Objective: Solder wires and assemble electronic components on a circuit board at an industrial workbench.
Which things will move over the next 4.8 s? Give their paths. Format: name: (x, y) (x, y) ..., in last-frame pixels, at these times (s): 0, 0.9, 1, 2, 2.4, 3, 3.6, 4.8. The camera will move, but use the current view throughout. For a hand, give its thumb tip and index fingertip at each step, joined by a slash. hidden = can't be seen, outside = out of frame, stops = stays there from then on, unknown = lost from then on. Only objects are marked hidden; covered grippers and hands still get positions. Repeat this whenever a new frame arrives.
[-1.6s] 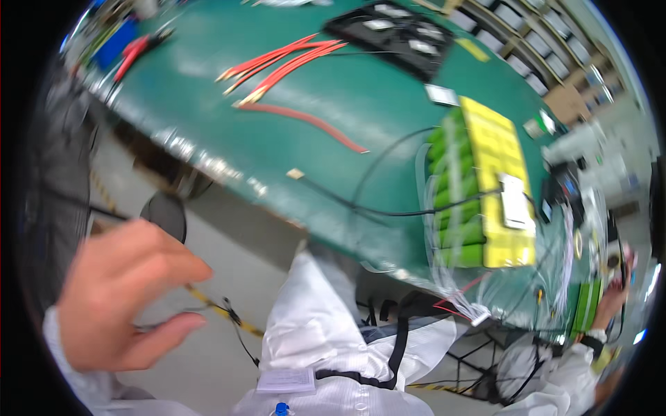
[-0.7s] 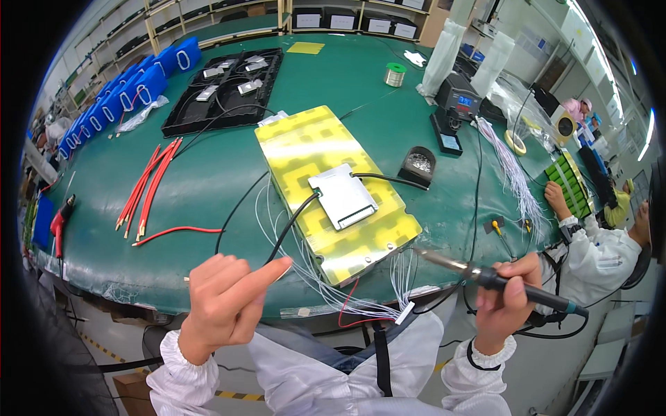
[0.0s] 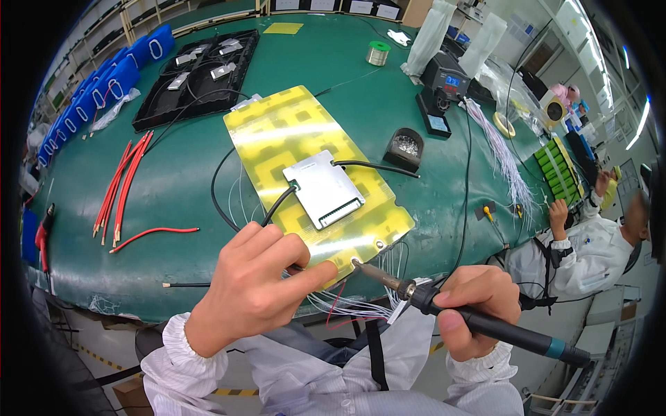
soldering iron: (473, 317) (463, 326) (462, 325) (462, 321) (475, 303) (490, 278) (489, 279) (467, 313)
thick red wire: (153, 231) (153, 231) (153, 231) (153, 231) (153, 231) (153, 231) (140, 215) (331, 269)

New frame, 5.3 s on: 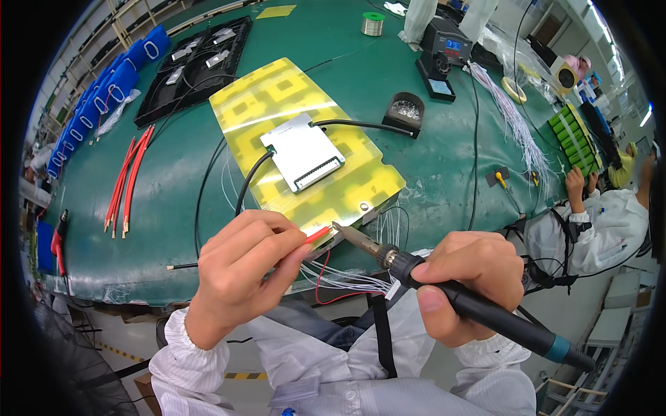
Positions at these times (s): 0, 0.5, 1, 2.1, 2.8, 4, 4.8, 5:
soldering iron: (456, 294) (460, 291) (463, 285) (462, 279) (461, 280) (464, 273) (466, 269) (465, 276)
left hand: (301, 246)/(300, 237) (298, 244)/(299, 237) (297, 245)/(300, 238) (302, 248)/(304, 239) (302, 247)/(302, 242) (301, 246)/(302, 232) (297, 247)/(317, 231) (301, 249)/(315, 231)
right hand: (416, 293)/(430, 269) (420, 287)/(433, 264) (424, 281)/(432, 259) (427, 278)/(438, 257) (426, 278)/(437, 258) (431, 267)/(437, 250) (432, 261)/(437, 249) (429, 270)/(437, 255)

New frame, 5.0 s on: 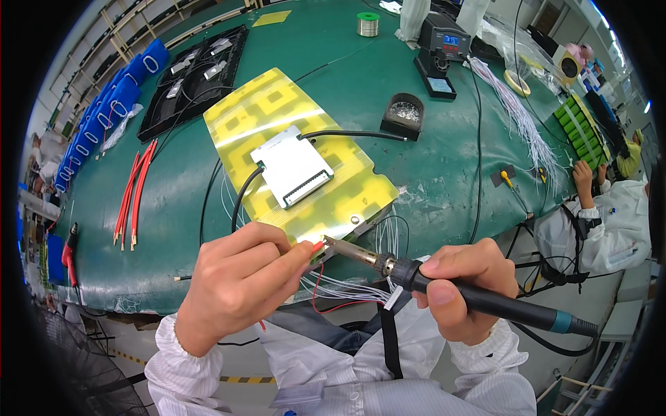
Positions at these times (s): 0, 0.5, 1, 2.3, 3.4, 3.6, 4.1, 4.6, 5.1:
soldering iron: (458, 291) (454, 303) (451, 305) (453, 300) (456, 298) (455, 298) (476, 270) (492, 231) (453, 196)
right hand: (419, 286)/(430, 269) (417, 303)/(432, 279) (414, 306)/(429, 282) (418, 304)/(431, 277) (416, 300)/(430, 275) (415, 300)/(430, 275) (477, 283)/(480, 248) (497, 238)/(480, 211) (434, 198)/(441, 189)

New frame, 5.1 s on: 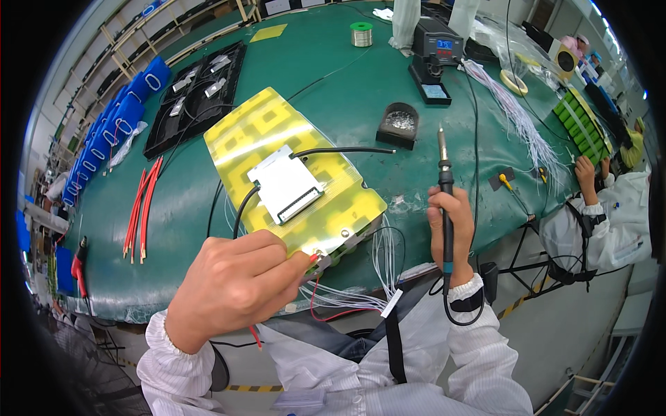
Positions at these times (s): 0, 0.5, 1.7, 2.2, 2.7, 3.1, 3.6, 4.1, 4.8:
soldering iron: (446, 203) (427, 209) (428, 206) (430, 210) (433, 209) (430, 201) (459, 209) (476, 232) (457, 252)
thick red wire: (312, 259) (313, 260) (311, 260) (308, 263) (296, 272) (272, 279) (267, 289) stops
left hand: (282, 274)/(299, 261) (287, 272)/(298, 261) (287, 272)/(298, 261) (281, 290)/(302, 261) (283, 299)/(294, 269) (259, 297)/(265, 277) (228, 315)/(220, 298) (207, 282)/(202, 262) (165, 195)/(158, 180)
right hand: (428, 206)/(435, 197) (410, 215)/(415, 203) (412, 211)/(416, 201) (415, 211)/(419, 203) (416, 211)/(421, 202) (417, 209)/(420, 201) (447, 208)/(445, 197) (467, 235)/(464, 217) (424, 269)/(453, 237)

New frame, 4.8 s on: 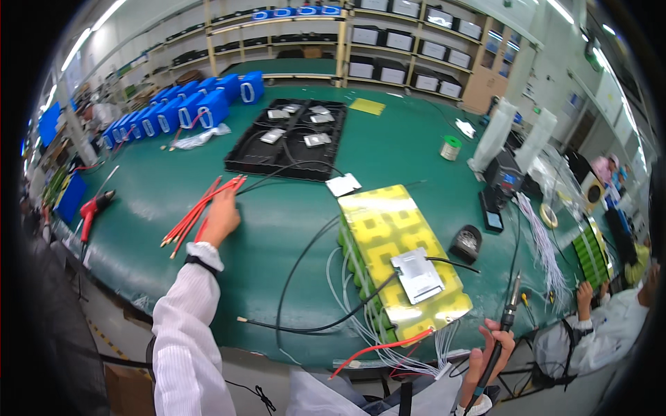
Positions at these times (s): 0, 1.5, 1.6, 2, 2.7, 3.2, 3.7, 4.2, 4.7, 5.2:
soldering iron: (499, 341) (438, 335) (438, 333) (488, 319) (499, 262) (478, 237) (487, 253) (478, 312) (547, 265) (563, 198)
yellow and green battery pack: (401, 262) (393, 262) (391, 262) (396, 266) (385, 283) (383, 282) (395, 283) (403, 280) stops
short black wire: (453, 262) (453, 262) (453, 262) (453, 262) (453, 262) (453, 262) (453, 262) (453, 262) (453, 262) (383, 230)
left hand: (233, 210)/(233, 192) (375, 187)/(359, 198) (373, 186)/(357, 198) (330, 224)/(313, 233) (315, 287)/(310, 275) (342, 346)/(317, 307) (376, 355)/(343, 329) (407, 390)/(397, 391) (342, 231)/(339, 242) (391, 203)/(391, 206)
right hand: (478, 350)/(497, 332) (384, 336)/(444, 328) (381, 334)/(443, 326) (448, 318)/(495, 308) (461, 277)/(497, 258) (450, 246)/(481, 226) (468, 252)/(486, 237) (452, 319)/(479, 301) (544, 260)/(540, 254) (563, 192)/(557, 188)

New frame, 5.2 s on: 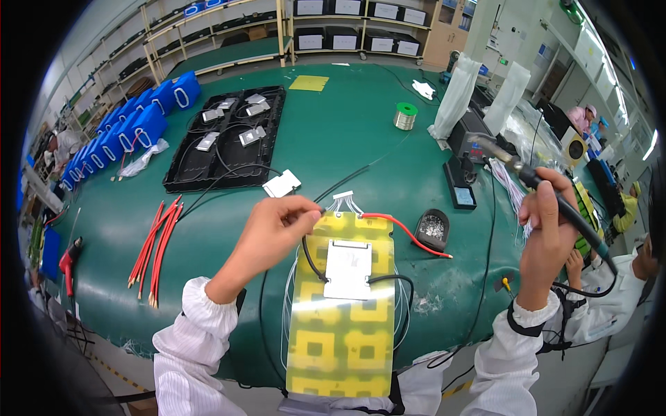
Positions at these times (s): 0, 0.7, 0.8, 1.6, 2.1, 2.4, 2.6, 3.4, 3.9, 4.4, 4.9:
soldering iron: (546, 190) (429, 231) (426, 231) (408, 238) (404, 240) (404, 234) (408, 236) (411, 234) (416, 226) (420, 222) (425, 221)
short black wire: (308, 253) (319, 270) (317, 268) (316, 266) (318, 266) (317, 266) (316, 264) (315, 262) (315, 261) (314, 254) (312, 254)
left hand: (316, 215)/(319, 215) (329, 225)/(330, 220) (328, 226)/(329, 220) (327, 224)/(325, 218) (328, 224)/(326, 218) (328, 224)/(326, 218) (327, 224)/(326, 218) (322, 226)/(324, 217) (323, 224)/(325, 216) (324, 224)/(324, 217) (317, 225)/(319, 215)
right hand: (547, 184)/(538, 175) (383, 214)/(388, 212) (384, 215)/(388, 213) (376, 229)/(379, 221) (376, 235)/(379, 227) (378, 229)/(383, 221) (378, 227)/(384, 221) (383, 225)/(387, 221) (393, 214)/(394, 216) stops

